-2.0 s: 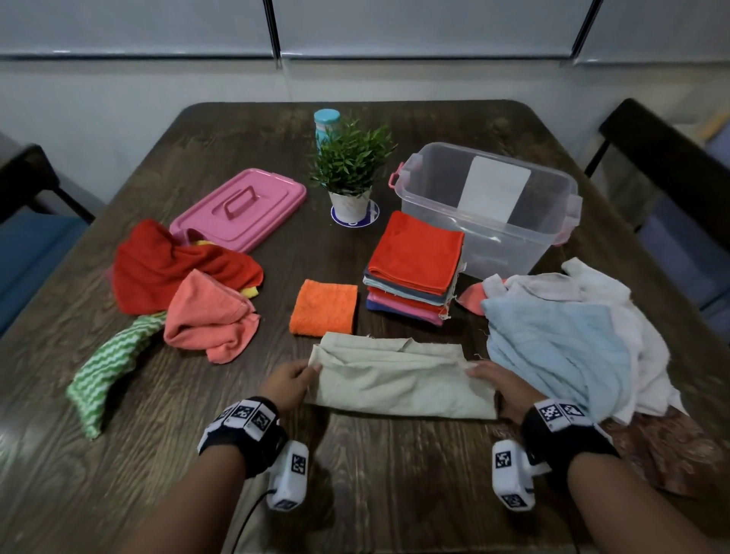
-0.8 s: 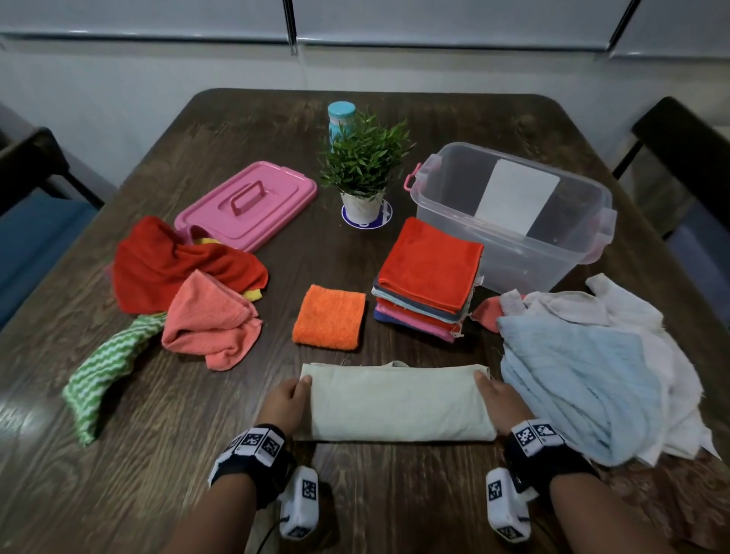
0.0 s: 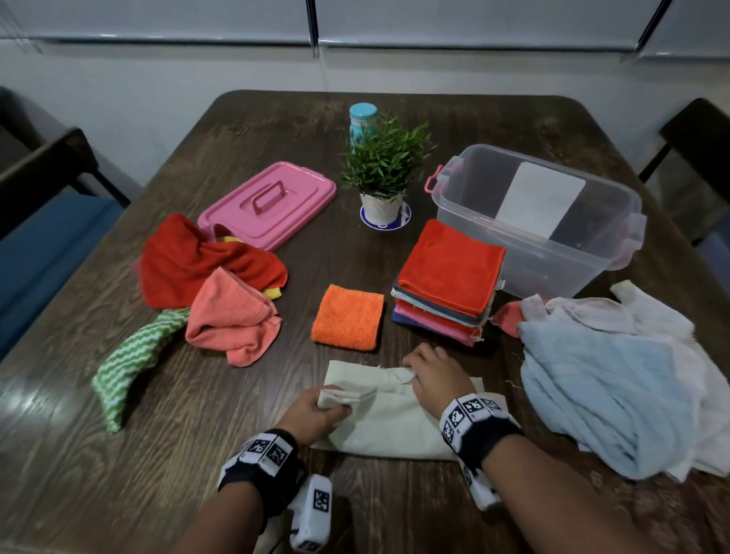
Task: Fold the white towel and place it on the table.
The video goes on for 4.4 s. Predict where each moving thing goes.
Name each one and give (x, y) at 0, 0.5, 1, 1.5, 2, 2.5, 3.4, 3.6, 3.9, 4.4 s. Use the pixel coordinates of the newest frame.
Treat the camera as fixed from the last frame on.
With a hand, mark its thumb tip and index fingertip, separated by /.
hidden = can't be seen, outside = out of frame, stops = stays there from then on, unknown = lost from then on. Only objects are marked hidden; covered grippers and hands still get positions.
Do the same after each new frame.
off-white towel: (394, 417) (391, 418) (393, 419) (392, 417) (400, 411) (404, 407) stops
left hand: (351, 409)/(354, 402) (351, 411)/(359, 400) (352, 411)/(364, 399) (350, 402)/(355, 399) (341, 375)/(342, 387) (337, 367)/(333, 384) (405, 430)/(383, 373) (396, 431)/(362, 365) (378, 421)/(342, 363) (337, 396)/(317, 377)
right hand: (414, 373)/(402, 357) (407, 378)/(406, 381) (401, 399)/(394, 386) (399, 403)/(405, 398) (430, 386)/(441, 389) (458, 375)/(467, 373) (410, 426)/(420, 394) (426, 419)/(442, 387) (432, 426)/(456, 393) (433, 428)/(447, 397)

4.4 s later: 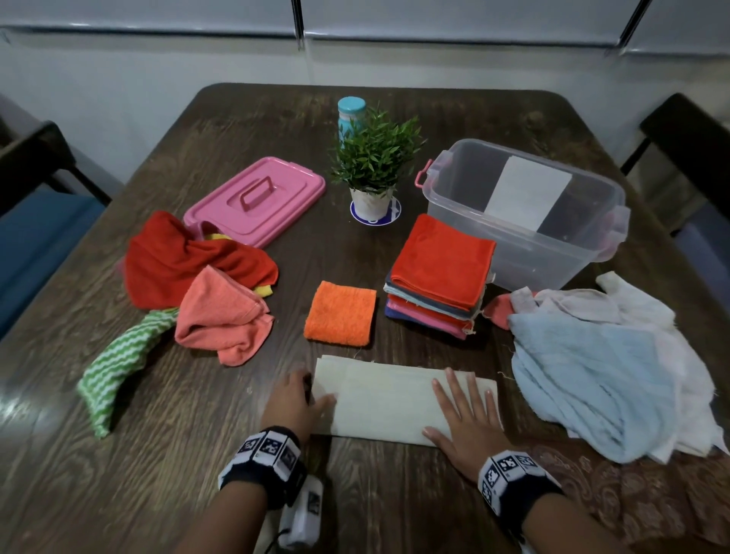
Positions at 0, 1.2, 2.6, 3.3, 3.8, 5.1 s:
off-white towel: (401, 402) (395, 399) (419, 385) (425, 401) (421, 409) (411, 416)
left hand: (332, 393)/(311, 374) (366, 372)/(358, 362) (381, 404)/(365, 355) (379, 416)/(396, 366) (419, 410)/(416, 368) (383, 416)/(367, 409)
right hand: (428, 421)/(441, 390) (388, 349)/(370, 363) (425, 362)/(417, 362) (453, 387)/(455, 387) (422, 396)/(416, 372) (430, 414)/(444, 402)

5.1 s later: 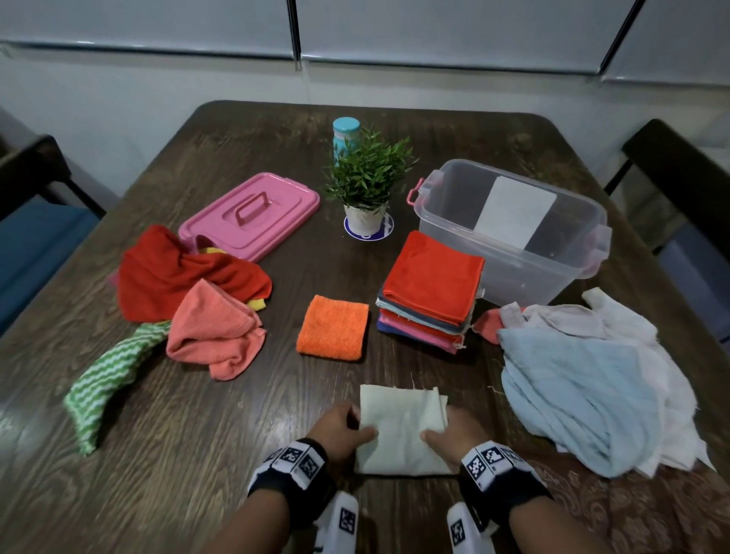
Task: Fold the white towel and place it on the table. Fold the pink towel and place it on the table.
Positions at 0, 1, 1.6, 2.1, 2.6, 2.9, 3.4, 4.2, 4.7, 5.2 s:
off-white towel: (401, 431) (328, 304) (329, 321) stops
coral pink towel: (214, 329) (214, 329) (214, 329) (234, 329) (387, 355) (415, 316) (406, 359) (392, 340) (383, 365) (370, 299)
left hand: (375, 431)/(359, 424) (320, 317)/(321, 321) (261, 357)/(237, 338) (223, 321)/(209, 314) (392, 305)/(391, 286) (414, 336)/(403, 314) (396, 298)/(405, 307) (365, 249)/(385, 253) (282, 245)/(298, 251) (244, 218)/(259, 235)
right hand: (421, 429)/(435, 416) (409, 426)/(422, 383) (410, 425)/(423, 384) (409, 408)/(411, 382) (389, 314)/(408, 257) (403, 313)/(415, 253) (420, 301)/(415, 307) (435, 280)/(422, 289) (428, 327)/(471, 346) (485, 264)/(492, 268)

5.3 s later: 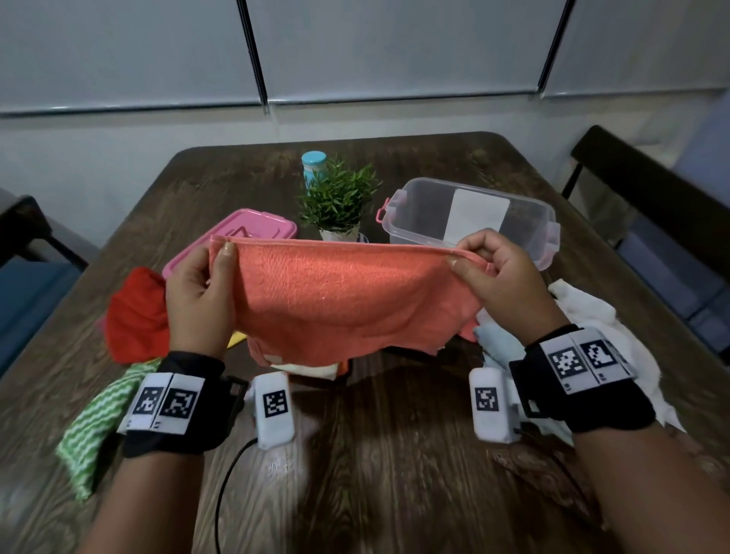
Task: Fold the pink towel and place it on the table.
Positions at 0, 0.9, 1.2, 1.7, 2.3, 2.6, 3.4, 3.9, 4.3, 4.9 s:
coral pink towel: (348, 299) (382, 457) (382, 447) (385, 454) (386, 433) (388, 435) (387, 448) stops
left hand: (229, 247)/(241, 265) (280, 368)/(284, 376) (287, 376)/(290, 383) (322, 400)/(325, 406) (304, 380)/(309, 384) (295, 385)/(304, 391) (306, 486)/(292, 466) (303, 471)/(318, 455) (311, 481)/(310, 430) (316, 458)/(314, 418)
right hand: (446, 258)/(452, 257) (439, 361)/(443, 360) (453, 357)/(448, 359) (446, 391)/(449, 395) (461, 365)/(457, 363) (463, 373)/(463, 373) (469, 444)/(479, 448) (466, 427)/(476, 433) (480, 433)/(487, 444) (461, 418)/(476, 390)

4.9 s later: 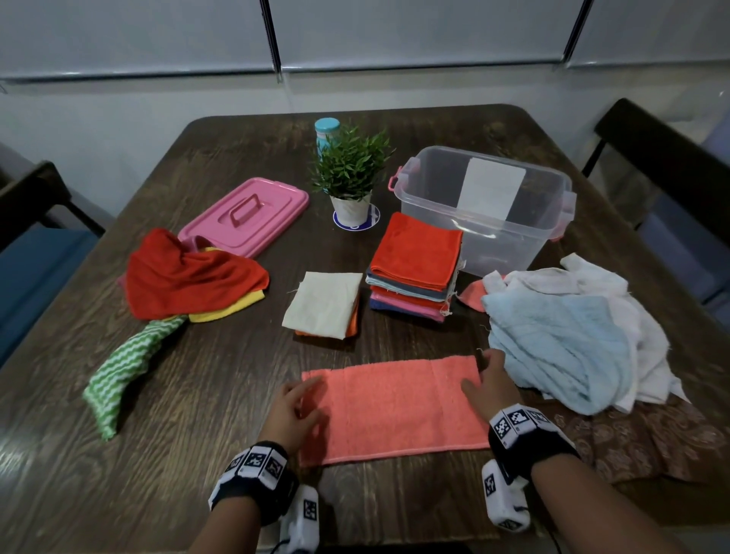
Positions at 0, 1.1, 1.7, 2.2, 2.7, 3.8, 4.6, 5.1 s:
coral pink towel: (394, 409) (390, 405) (390, 404) (387, 403) (381, 402) (414, 397) (427, 398) (427, 398)
left hand: (323, 410)/(322, 374) (346, 379)/(340, 352) (386, 428)/(346, 369) (373, 419)/(326, 364) (318, 396)/(281, 368) (407, 374)/(420, 371) (409, 421)/(402, 367) (413, 423)/(403, 371)
right hand: (465, 380)/(481, 354) (436, 380)/(426, 343) (407, 424)/(429, 366) (412, 424)/(441, 362) (420, 410)/(442, 360) (402, 347)/(397, 367) (461, 374)/(464, 380) (453, 382)/(473, 368)

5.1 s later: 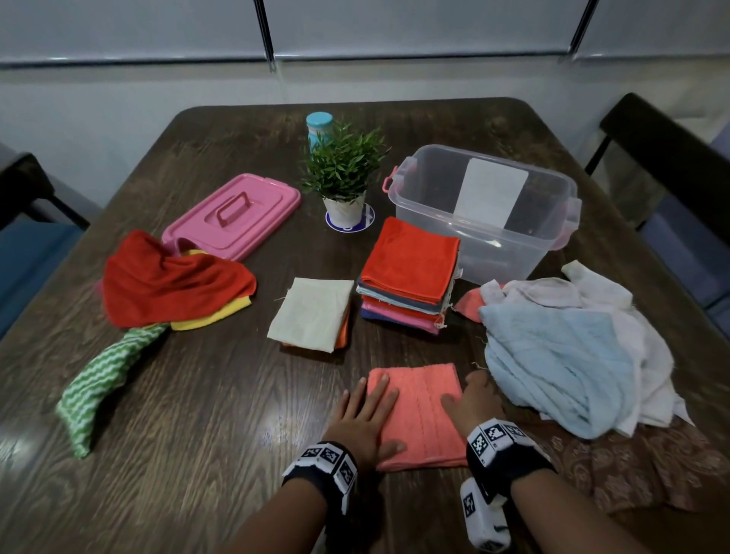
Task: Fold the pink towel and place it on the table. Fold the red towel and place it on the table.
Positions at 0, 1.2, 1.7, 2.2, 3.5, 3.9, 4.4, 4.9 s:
coral pink towel: (419, 416) (396, 279) (416, 247) (414, 250) (394, 247) stops
red towel: (170, 284) (170, 284) (170, 284) (170, 284) (170, 284) (170, 284) (175, 275) (324, 326)
left hand: (403, 444)/(395, 387) (356, 278)/(355, 282) (375, 238)/(357, 212) (371, 260)/(385, 240) (220, 331)/(211, 316) (216, 332)/(215, 310) (196, 267)/(191, 257) (337, 246)/(339, 238)
right hand: (447, 398)/(468, 383) (426, 265)/(424, 259) (441, 238)/(439, 241) (441, 254)/(458, 247) (302, 369)/(293, 351) (310, 421)/(291, 402) (309, 372)/(313, 375) (323, 270)/(327, 236)

